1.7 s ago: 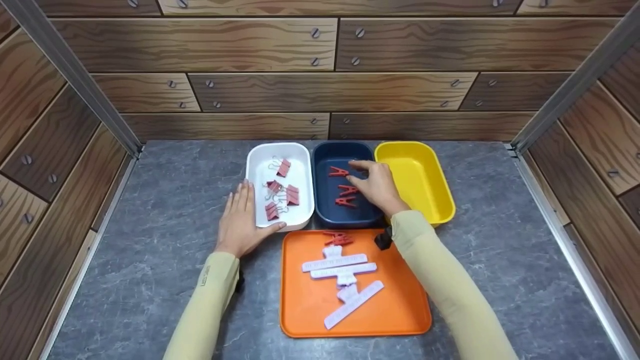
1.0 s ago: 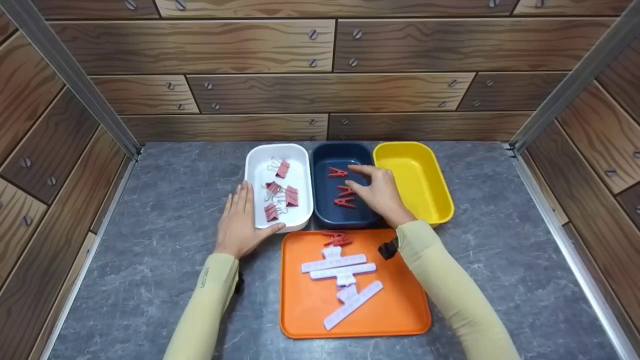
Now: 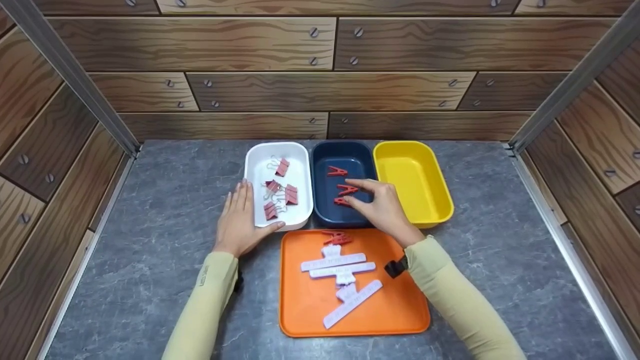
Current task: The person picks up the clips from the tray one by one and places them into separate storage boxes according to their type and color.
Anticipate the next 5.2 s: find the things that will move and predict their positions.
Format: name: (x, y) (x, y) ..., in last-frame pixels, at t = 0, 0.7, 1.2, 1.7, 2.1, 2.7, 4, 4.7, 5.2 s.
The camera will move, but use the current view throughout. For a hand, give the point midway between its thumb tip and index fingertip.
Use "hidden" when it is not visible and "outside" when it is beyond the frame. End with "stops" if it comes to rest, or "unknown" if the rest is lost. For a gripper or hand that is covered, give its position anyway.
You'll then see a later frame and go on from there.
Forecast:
red clothespin: (341, 239) (341, 239) (341, 239) (341, 239) (337, 240) (342, 244) (359, 246) (359, 242) (359, 240)
right hand: (354, 195) (352, 212) (350, 230) (349, 242) (348, 245) (351, 249) (366, 248) stops

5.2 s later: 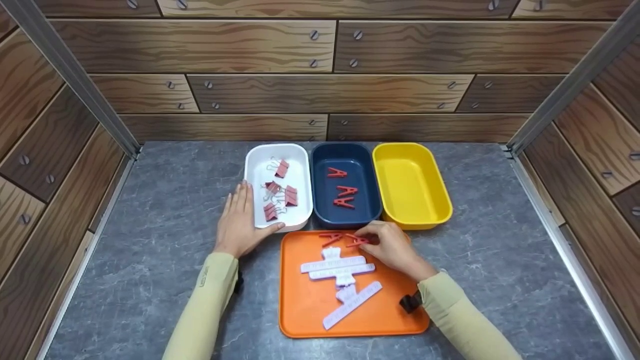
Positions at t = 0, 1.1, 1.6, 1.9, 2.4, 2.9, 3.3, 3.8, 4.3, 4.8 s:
red clothespin: (358, 241) (353, 231) (354, 220) (356, 209) (346, 189) (334, 180) (326, 190) stops
right hand: (365, 244) (362, 236) (363, 225) (363, 214) (354, 195) (344, 186) (344, 182) (349, 182) (351, 190) (353, 205)

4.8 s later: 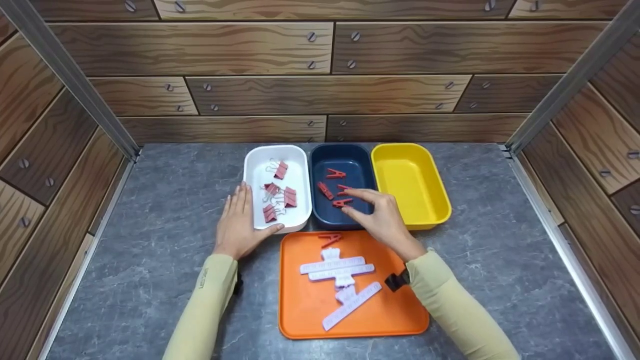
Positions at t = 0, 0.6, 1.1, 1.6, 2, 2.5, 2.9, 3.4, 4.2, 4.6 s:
red clothespin: (330, 239) (330, 239) (330, 239) (329, 240) (329, 241) (329, 243) (336, 246) (355, 247) stops
right hand: (352, 206) (345, 233) (344, 243) (341, 243) (340, 245) (339, 245) (345, 248) (362, 249) stops

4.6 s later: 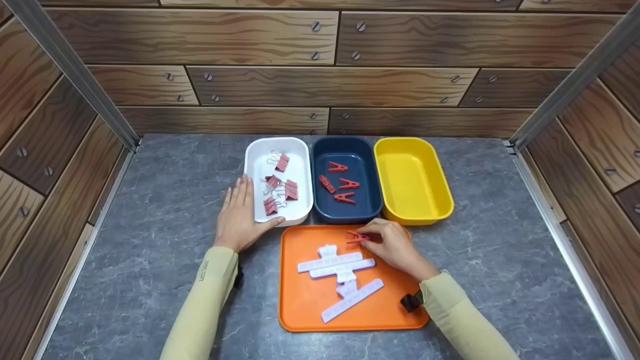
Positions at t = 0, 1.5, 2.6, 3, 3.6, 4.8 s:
red clothespin: (358, 237) (358, 161) (350, 168) stops
right hand: (366, 241) (368, 167) (365, 182) (356, 207) (338, 237) (333, 255)

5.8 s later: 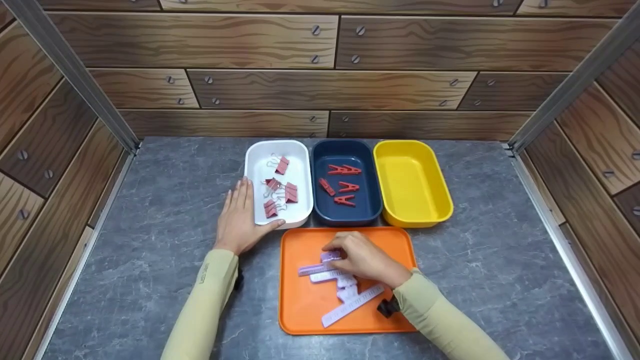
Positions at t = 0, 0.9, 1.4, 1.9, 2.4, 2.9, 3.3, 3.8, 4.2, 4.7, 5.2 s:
lavender bag clip: (331, 264) (339, 248) (353, 229) (370, 209) (393, 188) (408, 171) (407, 173) (399, 177) (391, 183) stops
right hand: (334, 261) (344, 247) (361, 228) (382, 209) (407, 187) (423, 171) (424, 172) (415, 178) (414, 173) (407, 173) (393, 186)

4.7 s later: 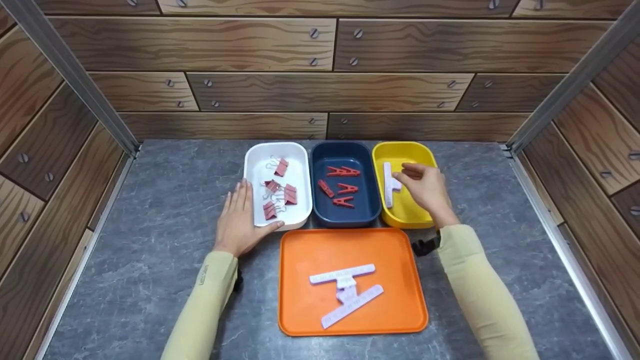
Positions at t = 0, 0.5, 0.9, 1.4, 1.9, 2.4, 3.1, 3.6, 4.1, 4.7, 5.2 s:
lavender bag clip: (351, 305) (351, 305) (351, 305) (351, 305) (351, 305) (350, 308) (350, 308) (350, 307) (352, 307) (356, 303) (357, 287)
right hand: (406, 174) (391, 187) (380, 205) (357, 245) (350, 285) (352, 296) (352, 302) (352, 300) (353, 301) (359, 295) (364, 281)

